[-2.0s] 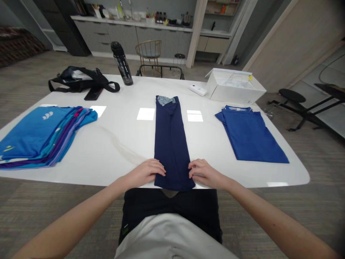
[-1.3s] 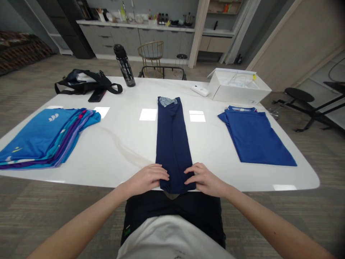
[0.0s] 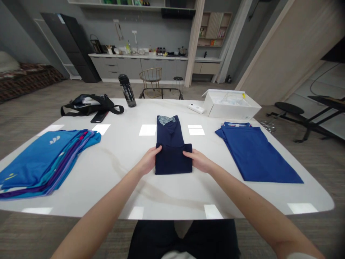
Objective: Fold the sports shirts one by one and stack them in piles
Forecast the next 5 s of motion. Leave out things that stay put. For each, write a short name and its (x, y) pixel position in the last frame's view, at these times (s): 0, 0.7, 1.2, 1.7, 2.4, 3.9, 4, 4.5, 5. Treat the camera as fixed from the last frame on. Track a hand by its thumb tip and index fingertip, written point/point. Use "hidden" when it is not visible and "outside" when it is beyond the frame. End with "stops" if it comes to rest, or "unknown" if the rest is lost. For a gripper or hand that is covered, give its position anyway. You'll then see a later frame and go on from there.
navy sports shirt: (172, 147) (170, 132) (169, 131) (169, 132) (169, 132) (169, 136) stops
left hand: (163, 147)/(167, 148) (162, 114)/(164, 117) (162, 115)/(161, 116) (160, 115)/(160, 113) (168, 122)/(168, 117) (171, 143)/(170, 135) (171, 145)/(170, 137) (169, 155)/(169, 147) (169, 165)/(170, 155)
right hand: (181, 152)/(177, 152) (176, 116)/(172, 118) (174, 115)/(172, 115) (175, 117)/(176, 113) (169, 121)/(169, 117) (173, 144)/(174, 136) (173, 146)/(174, 137) (172, 156)/(169, 147) (175, 165)/(172, 156)

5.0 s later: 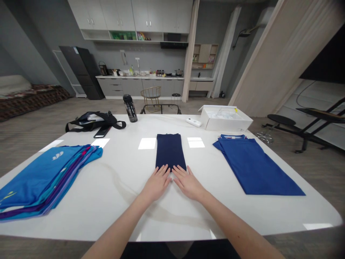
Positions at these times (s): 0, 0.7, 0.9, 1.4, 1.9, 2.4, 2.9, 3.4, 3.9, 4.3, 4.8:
navy sports shirt: (170, 152) (170, 152) (170, 152) (170, 152) (166, 152) (171, 166) (175, 184) (176, 183) (196, 180) (263, 184) (298, 176)
left hand: (170, 178)/(170, 169) (152, 180)/(156, 176) (148, 180)/(150, 180) (149, 170)/(152, 162) (160, 172)/(164, 168) (160, 187)/(162, 190) (161, 168)/(159, 164) (167, 161)/(166, 160) (188, 152)/(188, 151) (246, 155)/(247, 156) (270, 148)/(279, 153)
right hand: (176, 178)/(173, 169) (186, 177)/(181, 173) (189, 176)/(185, 177) (177, 164)/(175, 161) (174, 171)/(170, 163) (191, 189)/(184, 190) (189, 171)/(191, 167) (182, 159)/(184, 158) (207, 155)/(204, 153) (275, 160)/(264, 158) (298, 146)/(290, 146)

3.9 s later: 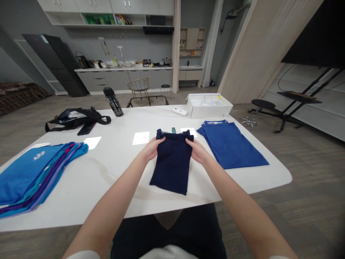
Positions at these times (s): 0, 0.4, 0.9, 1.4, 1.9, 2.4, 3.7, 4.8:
navy sports shirt: (172, 161) (225, 157) (261, 148) (231, 141) (226, 142) stops
blue Yantai Marathon shirt: (27, 171) (27, 171) hidden hidden hidden hidden outside (10, 164)
left hand: (167, 138)/(169, 138) (214, 134)/(217, 135) (240, 127)/(247, 131) (218, 124)/(219, 125) (214, 132)/(216, 123) (232, 161)/(231, 158) (32, 182)/(31, 177) (29, 173)/(35, 168)
right hand: (184, 139)/(182, 138) (238, 137)/(231, 136) (262, 123)/(257, 125) (231, 124)/(230, 124) (225, 130)/(224, 124) (233, 156)/(231, 148) (49, 174)/(45, 176) (45, 158)/(44, 159)

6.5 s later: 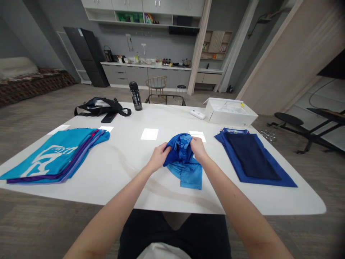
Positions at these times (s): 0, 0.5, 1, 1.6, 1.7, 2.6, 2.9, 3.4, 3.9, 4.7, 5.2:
blue Yantai Marathon shirt: (182, 158) (178, 158) (183, 158) (172, 151) (169, 151) (169, 147) (172, 149) (171, 149) (163, 153) (166, 160) (167, 156)
left hand: (170, 146)/(171, 150) (171, 133)/(177, 136) (180, 165)/(179, 156) (155, 122)/(157, 126) (155, 120)/(158, 124) (146, 124)/(148, 124) (146, 123)/(149, 123) (146, 132)/(142, 128) (118, 102)/(124, 104) (154, 123)/(152, 127) (149, 128)/(145, 128)
right hand: (187, 138)/(187, 142) (178, 151)/(174, 136) (183, 129)/(184, 141) (191, 124)/(188, 126) (191, 126)/(188, 126) (194, 136)/(190, 133) (200, 138)/(196, 139) (201, 136)/(197, 139) (211, 120)/(198, 130) (191, 127)/(191, 130) (195, 131)/(198, 130)

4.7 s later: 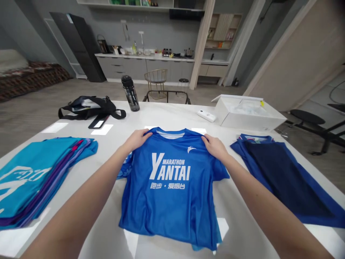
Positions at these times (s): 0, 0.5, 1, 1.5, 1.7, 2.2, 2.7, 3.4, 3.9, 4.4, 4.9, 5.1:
blue Yantai Marathon shirt: (170, 183) (170, 173) (171, 172) (170, 173) (171, 171) (172, 168) (173, 165) (174, 162) (174, 171) (174, 172) (175, 172) (177, 171)
left hand: (153, 133)/(151, 137) (147, 135)/(142, 135) (132, 134)/(130, 138) (148, 138)/(146, 135) (140, 135)/(137, 131) (151, 134)/(149, 130) (162, 127)/(160, 124) (175, 161)/(174, 151) (173, 211)/(173, 190) (163, 209)/(169, 206) (168, 209)/(172, 197) (168, 214)/(173, 204)
right hand: (202, 137)/(202, 139) (205, 140)/(208, 138) (218, 139)/(219, 139) (189, 138)/(192, 135) (188, 136)/(192, 132) (195, 132)/(196, 130) (182, 127)/(183, 124) (178, 162)/(177, 153) (189, 210)/(185, 202) (191, 218)/(190, 212) (189, 226)/(187, 211) (189, 238)/(187, 218)

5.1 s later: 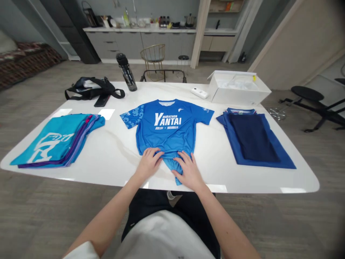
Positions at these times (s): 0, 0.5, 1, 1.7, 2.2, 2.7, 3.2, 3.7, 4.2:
blue Yantai Marathon shirt: (167, 133) (167, 136) (166, 138) (165, 140) (165, 143) stops
left hand: (160, 159)/(164, 154) (164, 165)/(167, 163) (165, 165)/(167, 164) (166, 181)/(163, 181) (160, 189)/(155, 186) (148, 170)/(153, 167) (153, 178)/(159, 180) (161, 174)/(162, 175) (127, 174)/(135, 169)
right hand: (174, 170)/(173, 161) (174, 172)/(172, 169) (178, 173)/(174, 171) (180, 173)/(179, 172) (182, 182)/(187, 178) (175, 187)/(182, 171) (174, 175)/(173, 177) (176, 176)/(174, 175) (202, 178)/(195, 177)

